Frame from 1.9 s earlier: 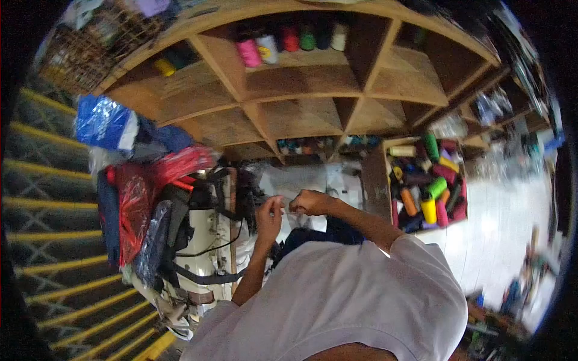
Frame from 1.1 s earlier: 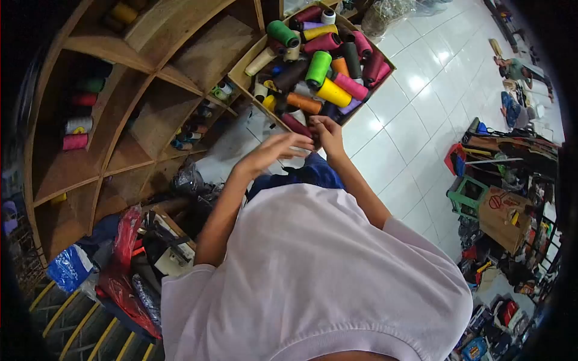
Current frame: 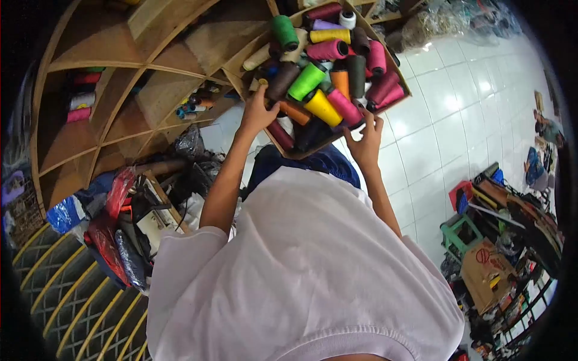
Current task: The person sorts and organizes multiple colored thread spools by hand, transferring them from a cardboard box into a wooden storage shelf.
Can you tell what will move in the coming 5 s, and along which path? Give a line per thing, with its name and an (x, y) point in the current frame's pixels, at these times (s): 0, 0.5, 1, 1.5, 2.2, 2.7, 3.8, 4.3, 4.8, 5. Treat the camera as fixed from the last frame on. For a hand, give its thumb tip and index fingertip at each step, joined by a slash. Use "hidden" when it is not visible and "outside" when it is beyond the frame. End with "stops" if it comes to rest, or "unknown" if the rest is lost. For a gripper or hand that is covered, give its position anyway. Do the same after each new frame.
pink thread spool: (344, 106) (348, 114) (342, 101) (291, 103) (178, 122) (100, 91) (97, 80) (95, 76) (94, 75) (90, 77)
black thread spool with yellow label: hidden hidden (253, 77) (221, 96) (118, 154) (77, 114) (85, 94) (84, 90) stops
left hand: (275, 101)/(265, 83) (266, 76)/(257, 71) (262, 75)/(243, 71) (197, 96)/(200, 86) (123, 152)/(105, 145) (84, 108)/(68, 115) (95, 99)/(87, 103) stops
right hand: (347, 130)/(361, 108) (348, 135)/(362, 122) (346, 124)/(342, 121) (305, 125)/(291, 117) (175, 146)/(175, 132) (102, 110)/(97, 93) (102, 87)/(102, 70) (101, 81)/(100, 67) (101, 80)/(101, 65) (98, 83)/(98, 69)

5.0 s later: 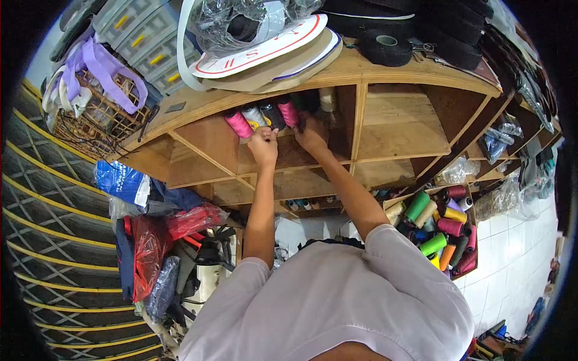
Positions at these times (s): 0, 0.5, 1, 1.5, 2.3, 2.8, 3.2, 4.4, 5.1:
bright orange thread spool: (446, 256) (446, 256) (446, 256) (446, 256) (446, 256) (446, 256) hidden (454, 256) (413, 258)
left hand: (276, 129)/(269, 130) (274, 133)/(270, 132) (291, 166)/(285, 153) (305, 265)/(301, 258) (379, 263)/(378, 261) (428, 262)/(427, 246) (432, 251)/(426, 237) (406, 267)/(404, 259) unknown
right hand: (292, 126)/(300, 114) (295, 133)/(306, 112) (303, 161)/(307, 141) (345, 286)/(349, 275) (419, 287)/(426, 279) (435, 271)/(446, 251) (450, 259)/(450, 250) (460, 257)/(461, 243) (404, 264)/(407, 258)

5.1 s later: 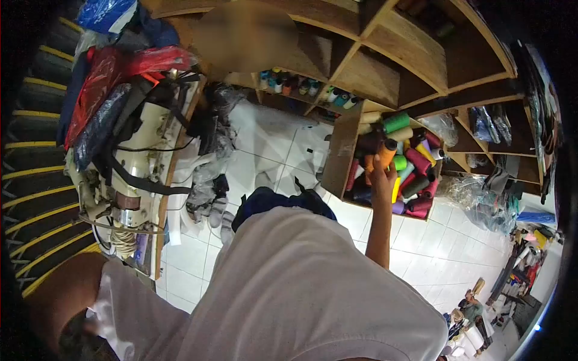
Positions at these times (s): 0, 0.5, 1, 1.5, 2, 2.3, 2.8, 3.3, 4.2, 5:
bright orange thread spool: (386, 156) (354, 95) outside outside outside outside outside outside stops
right hand: (376, 157)/(378, 155) (343, 99)/(342, 97) outside outside outside outside outside (321, 17)/(343, 5) (329, 201)/(333, 197) (440, 196)/(444, 187)

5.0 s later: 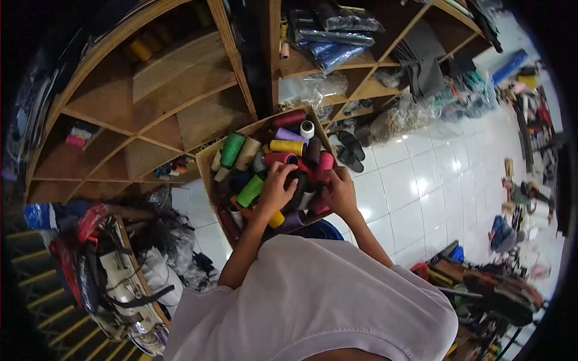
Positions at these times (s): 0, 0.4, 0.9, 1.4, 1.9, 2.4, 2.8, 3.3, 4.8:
cream thread spool: (218, 160) (218, 160) (218, 160) (218, 160) (218, 160) (218, 160) (218, 160) hidden (195, 215)
pink thread spool: (325, 164) (327, 159) (326, 161) (308, 177) (301, 177) (302, 174) (295, 195) (308, 212) (301, 195)
dark olive thread spool: (294, 189) (290, 189) (284, 205) (280, 199) stops
left hand: (295, 178)/(295, 168) (300, 189)/(289, 180) (285, 213)/(277, 195) (279, 212)/(262, 185) (250, 207)/(238, 192) (245, 208)/(237, 189) (233, 207)/(233, 197) (220, 168)/(218, 148) (199, 233)/(202, 220)
right hand: (329, 188)/(326, 175) (321, 189)/(315, 165) (324, 173)/(319, 157) (306, 185)/(309, 161) (304, 194)/(307, 166) (302, 190)/(305, 176) (292, 204)/(295, 192) (305, 223)/(309, 210) (232, 227)/(219, 216)

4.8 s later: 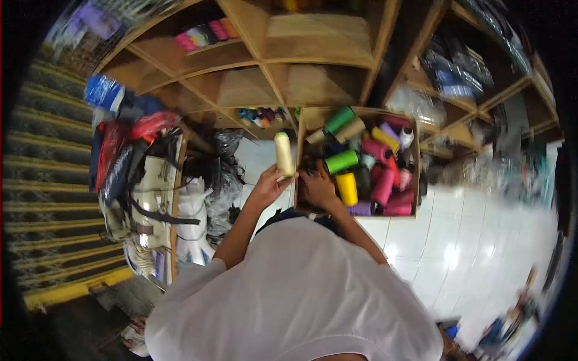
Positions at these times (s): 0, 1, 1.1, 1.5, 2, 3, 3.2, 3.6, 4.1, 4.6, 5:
cream thread spool: (284, 153) (208, 111) (199, 87) (222, 39) (234, 32) (241, 22) (242, 23) (233, 22) (219, 20) (248, 22) (237, 22)
maroon thread spool: hidden (297, 168) (271, 136) (216, 41) (238, 31) (241, 22) (244, 25) (240, 26) (212, 69) (229, 89) (216, 93)
left hand: (281, 171)/(287, 162) (207, 130)/(209, 110) (201, 104)/(201, 86) (226, 52)/(221, 41) (234, 45)/(229, 40) (243, 35)/(236, 36) (243, 35)/(237, 36) (240, 23)/(239, 12) (212, 47)/(218, 41) (243, 41)/(251, 34) (220, 22)/(221, 12)
right hand: (306, 185)/(300, 169) (292, 166)/(308, 158) (270, 137)/(288, 129) (221, 40)/(230, 29) (238, 42)/(251, 33) (235, 47)/(249, 34) (236, 51)/(251, 39) (236, 49)/(246, 35) (209, 75)/(221, 63) (225, 103)/(238, 83) (219, 101)/(231, 89)

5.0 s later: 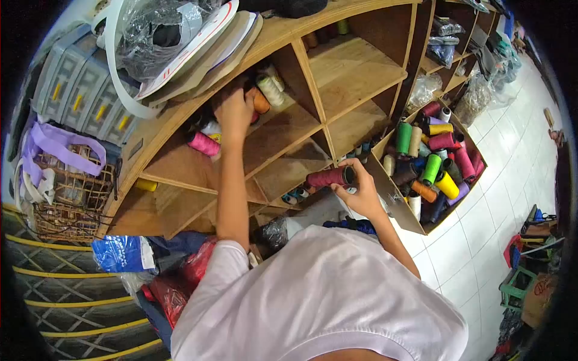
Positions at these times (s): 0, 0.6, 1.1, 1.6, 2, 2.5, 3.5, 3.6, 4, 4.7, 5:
maroon thread spool: (329, 178) (331, 177) (331, 176) (329, 175) (320, 166) (324, 167) (303, 125) (290, 116) (287, 117) (288, 117) (288, 126)
left hand: (255, 96)/(245, 85) (258, 91)/(245, 82) (258, 90)/(246, 80) (260, 91)/(242, 78) (276, 99)/(279, 83) (263, 102)/(279, 94) (270, 141)/(271, 130) (260, 140)/(257, 129) (252, 137)/(250, 125) (260, 134)/(253, 121) (289, 139)/(283, 124)
right hand: (335, 185)/(342, 165) (337, 185)/(344, 166) (335, 183)/(343, 166) (334, 181)/(341, 164) (323, 176)/(333, 161) (328, 175)/(337, 163) (291, 133)/(297, 110) (275, 123)/(291, 88) (271, 116)/(279, 90) (269, 117)/(279, 92) (282, 105)/(284, 105)

